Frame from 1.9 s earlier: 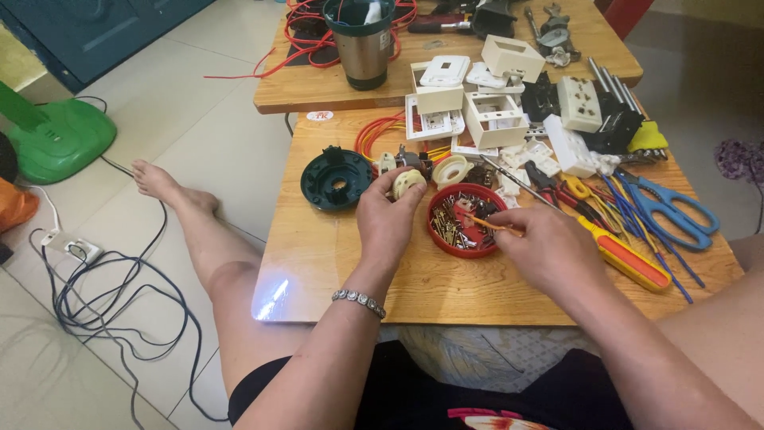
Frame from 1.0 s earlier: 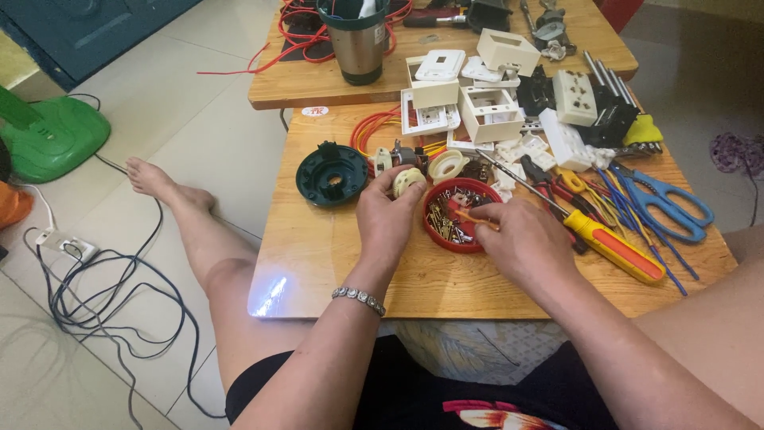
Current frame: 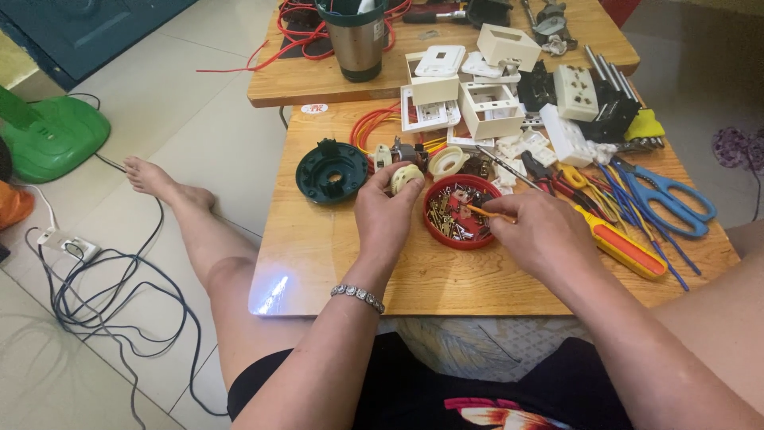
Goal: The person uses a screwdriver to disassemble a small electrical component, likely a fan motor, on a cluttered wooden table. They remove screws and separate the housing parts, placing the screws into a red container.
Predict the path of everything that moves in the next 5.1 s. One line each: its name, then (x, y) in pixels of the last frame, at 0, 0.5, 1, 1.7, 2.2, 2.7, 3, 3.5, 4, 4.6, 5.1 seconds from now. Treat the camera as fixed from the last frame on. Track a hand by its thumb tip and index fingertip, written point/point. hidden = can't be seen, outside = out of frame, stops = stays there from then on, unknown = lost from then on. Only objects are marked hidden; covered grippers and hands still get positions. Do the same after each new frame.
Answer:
small orange screwdriver: (487, 213) (487, 216) (495, 210) (470, 191) (474, 196) (482, 206) (475, 198) (480, 202) stops
cream plastic gear carrier disc: (406, 178) (408, 177) (412, 179) (431, 175) (434, 175) (441, 179) stops
left hand: (421, 183)/(409, 165) (420, 183)/(407, 163) (423, 188)/(410, 166) (448, 185)/(434, 166) (449, 187)/(437, 167) (455, 192)/(447, 172) stops
right hand: (497, 224)/(487, 215) (492, 227)/(484, 217) (499, 228)/(491, 207) (488, 208)/(479, 199) (487, 202)/(474, 205) (487, 199)/(490, 212) (488, 209)/(475, 220) (490, 218)/(485, 208) (490, 219)/(480, 200) (492, 219)/(489, 202) (490, 221)/(490, 205)

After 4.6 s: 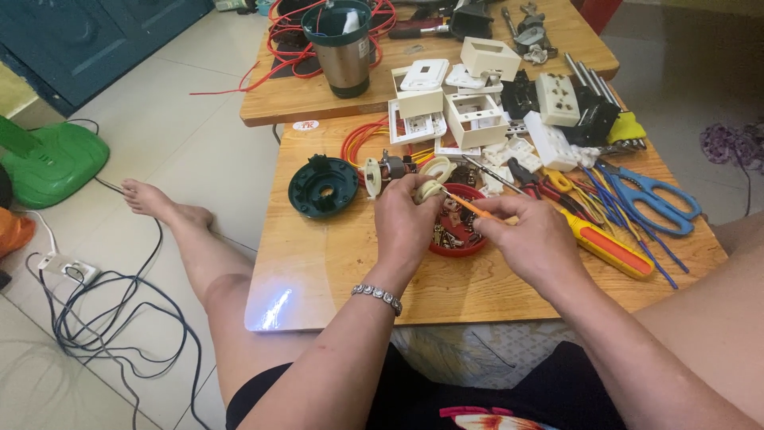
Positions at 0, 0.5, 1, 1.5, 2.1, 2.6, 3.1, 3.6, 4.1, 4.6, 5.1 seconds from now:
left hand: (442, 201)/(435, 184) (443, 202)/(435, 186) (445, 200)/(438, 184) (439, 196)/(438, 181) (436, 201)/(434, 188) (437, 202)/(437, 189) (439, 202)/(436, 190) (437, 201)/(435, 188) (428, 196)/(417, 173) (437, 194)/(428, 174) (442, 202)/(435, 179)

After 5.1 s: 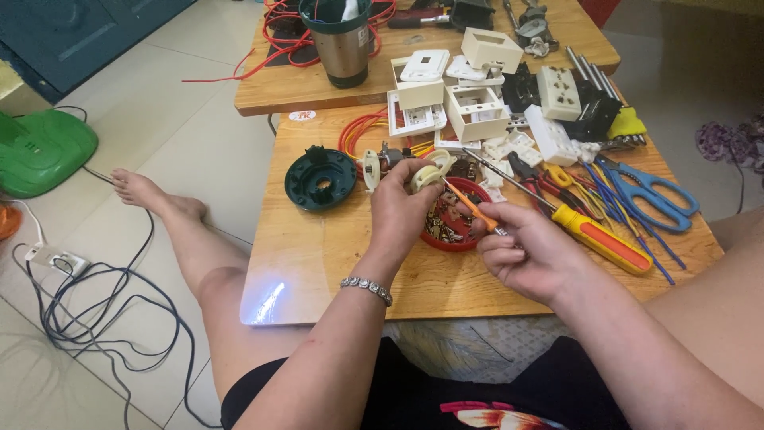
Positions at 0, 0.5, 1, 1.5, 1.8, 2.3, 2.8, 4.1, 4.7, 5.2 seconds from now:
small orange screwdriver: (473, 208) (463, 199) (465, 194) (462, 196) (465, 200) (470, 199) (471, 198) (474, 198) (470, 201) (467, 188)
right hand: (481, 206)/(476, 212) (479, 208)/(468, 204) (484, 207)/(471, 201) (478, 208)/(468, 200) (476, 221)/(472, 207) (484, 218)/(483, 203) (485, 217)/(478, 198) (489, 216)/(478, 199) (483, 215)/(472, 202) (484, 206)/(475, 193)

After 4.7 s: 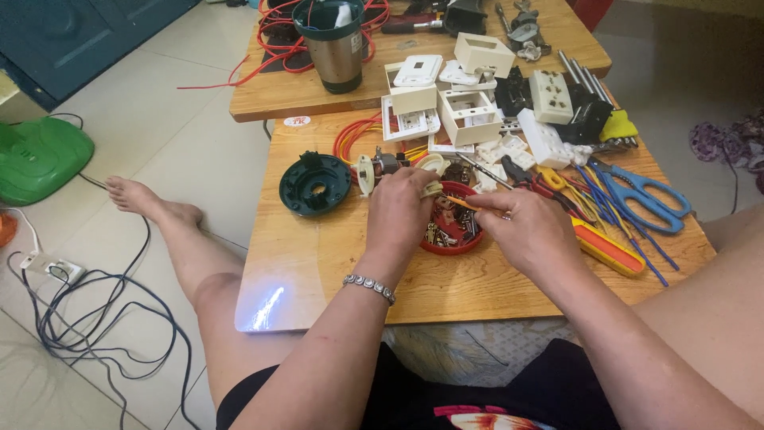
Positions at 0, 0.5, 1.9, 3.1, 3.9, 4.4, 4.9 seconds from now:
small orange screwdriver: (467, 205) (463, 193) (474, 208) (491, 189) (484, 198) (431, 187) (418, 178)
cream plastic gear carrier disc: (430, 189) (420, 180) (427, 183) (439, 189) (451, 204) (410, 204) (374, 205)
left hand: (429, 193)/(436, 179) (433, 187)/(418, 166) (425, 195)/(432, 175) (441, 183)/(433, 175) (451, 185)/(448, 183) (406, 175)/(409, 172) (364, 186)/(367, 187)
right hand: (479, 220)/(468, 207) (480, 211)/(471, 198) (480, 227)/(473, 204) (474, 210)/(473, 196) (452, 225)/(460, 186) (404, 214)/(417, 181) (393, 192)/(404, 178)

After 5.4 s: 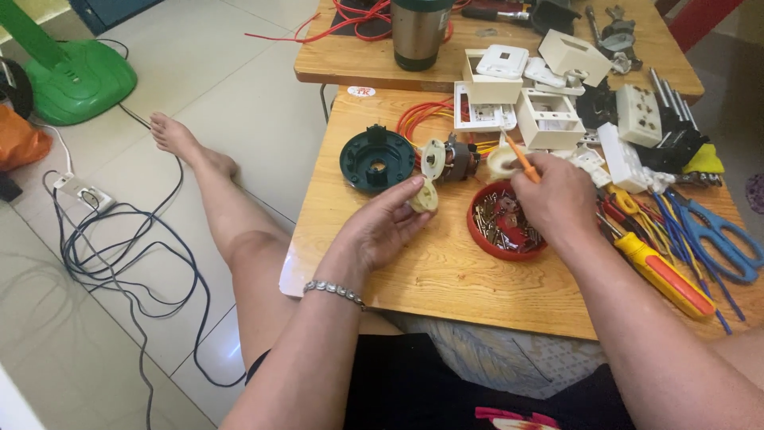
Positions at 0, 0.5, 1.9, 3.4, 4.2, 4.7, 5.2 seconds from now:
small orange screwdriver: (524, 161) (456, 205) (468, 192) (487, 173) (487, 175) (483, 179) (490, 178)
cream plastic gear carrier disc: (424, 197) (403, 187) (436, 196) (431, 193) (417, 185) (440, 189) (441, 191)
cream plastic ring housing: (503, 162) (443, 209) (462, 219) stops
small cream plastic gear: hidden hidden hidden (437, 202) (425, 190) (448, 197) (457, 199)
left hand: (424, 175)/(420, 176) (392, 164)/(401, 168) (439, 189)/(435, 171) (434, 188)/(430, 169) (410, 182)/(411, 168) (437, 187)/(435, 175) (429, 181)/(434, 176)
right hand: (514, 179)/(513, 167) (451, 226)/(448, 215) (437, 217)/(445, 180) (469, 189)/(461, 188) (472, 197)/(470, 184) (459, 201)/(463, 198) (463, 194)/(471, 199)

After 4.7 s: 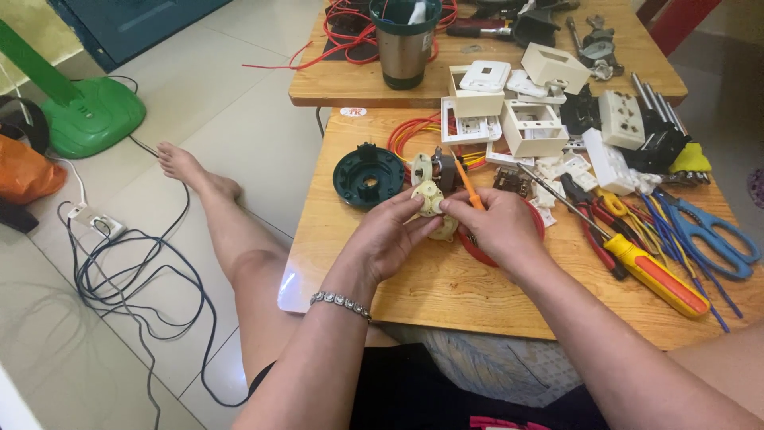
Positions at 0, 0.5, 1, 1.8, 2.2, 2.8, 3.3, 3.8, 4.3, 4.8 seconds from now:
cream plastic gear carrier disc: (427, 198) (429, 200) (420, 195) (394, 192) (430, 199) (442, 216) (420, 201) (413, 200) (413, 198) (429, 204)
small cream plastic gear: (427, 189) (428, 190) (418, 184) (393, 182) (430, 188) (434, 199) (438, 209) (440, 205) (438, 210) hidden
left hand: (423, 196)/(422, 184) (416, 191)/(422, 185) (401, 184)/(416, 189) (377, 184)/(398, 188) (416, 184)/(424, 190) (434, 189)/(440, 205) (398, 186)/(421, 197) (391, 186)/(412, 195) (397, 183)/(407, 187) (425, 182)/(427, 192)
right hand: (445, 209)/(450, 206) (449, 202)/(458, 206) (450, 199)/(452, 196) (454, 213)/(454, 204) (450, 196)/(449, 184) (455, 202)/(455, 194) (439, 207)/(444, 200) (446, 202)/(449, 198) (453, 206)/(456, 197) (433, 215)/(440, 198)

